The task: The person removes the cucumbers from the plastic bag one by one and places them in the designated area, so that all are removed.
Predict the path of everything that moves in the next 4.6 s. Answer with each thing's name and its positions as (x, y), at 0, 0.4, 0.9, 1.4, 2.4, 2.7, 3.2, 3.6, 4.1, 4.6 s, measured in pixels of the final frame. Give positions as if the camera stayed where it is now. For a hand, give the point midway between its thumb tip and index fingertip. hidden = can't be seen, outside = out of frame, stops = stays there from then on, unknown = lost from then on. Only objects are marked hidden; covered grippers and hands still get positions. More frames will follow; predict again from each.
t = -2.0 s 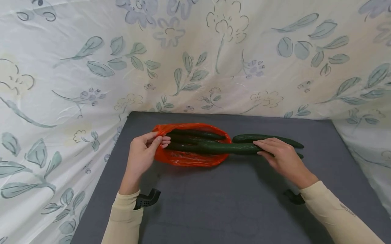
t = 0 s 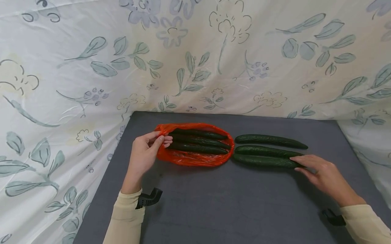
right hand: (296, 165) (297, 168) (296, 167) (294, 167) (259, 147) (248, 144) (233, 143) (226, 143) (217, 143) (211, 148)

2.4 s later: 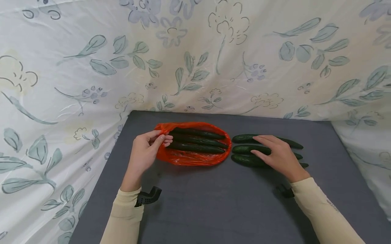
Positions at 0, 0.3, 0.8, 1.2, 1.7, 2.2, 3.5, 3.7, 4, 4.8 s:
right hand: (256, 147) (245, 144) (230, 143) (223, 143) (215, 143) (208, 147) (206, 151) stops

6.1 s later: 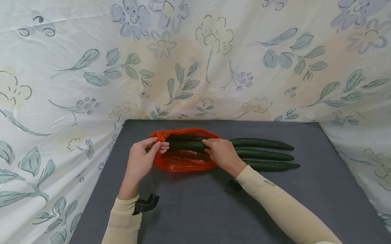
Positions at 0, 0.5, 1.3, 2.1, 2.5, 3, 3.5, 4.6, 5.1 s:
dark green cucumber: (192, 145) (195, 146) (210, 146) (225, 143) (233, 143) (244, 149) (252, 153) (259, 170) (261, 175)
right hand: (204, 146) (211, 146) (228, 145) (245, 144) (256, 145) (266, 150) (276, 155) (282, 171) (283, 177)

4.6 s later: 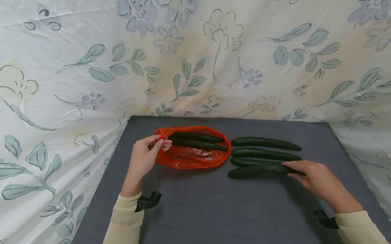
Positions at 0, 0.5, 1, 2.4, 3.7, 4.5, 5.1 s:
dark green cucumber: (266, 170) (266, 175) (267, 176) (284, 181) stops
right hand: (290, 172) (291, 178) (290, 180) (275, 156) (234, 140) (218, 141) (211, 143)

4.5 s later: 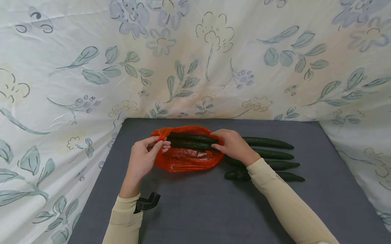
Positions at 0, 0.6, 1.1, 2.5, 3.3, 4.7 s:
dark green cucumber: (193, 146) (193, 146) (193, 145) (193, 145) (194, 138) (211, 140)
right hand: (212, 142) (205, 144) (202, 145) (202, 148) (205, 139) (231, 140)

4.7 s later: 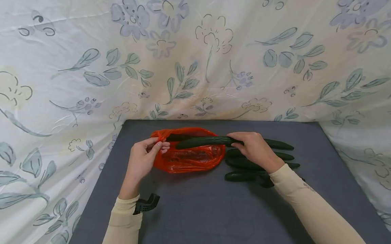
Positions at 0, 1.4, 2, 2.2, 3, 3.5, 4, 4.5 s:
dark green cucumber: (210, 141) (248, 153) (260, 159) (261, 164) (267, 177) (266, 187) (265, 190) (265, 191)
right hand: (231, 141) (274, 153) (288, 159) (290, 164) (294, 180) (288, 189) stops

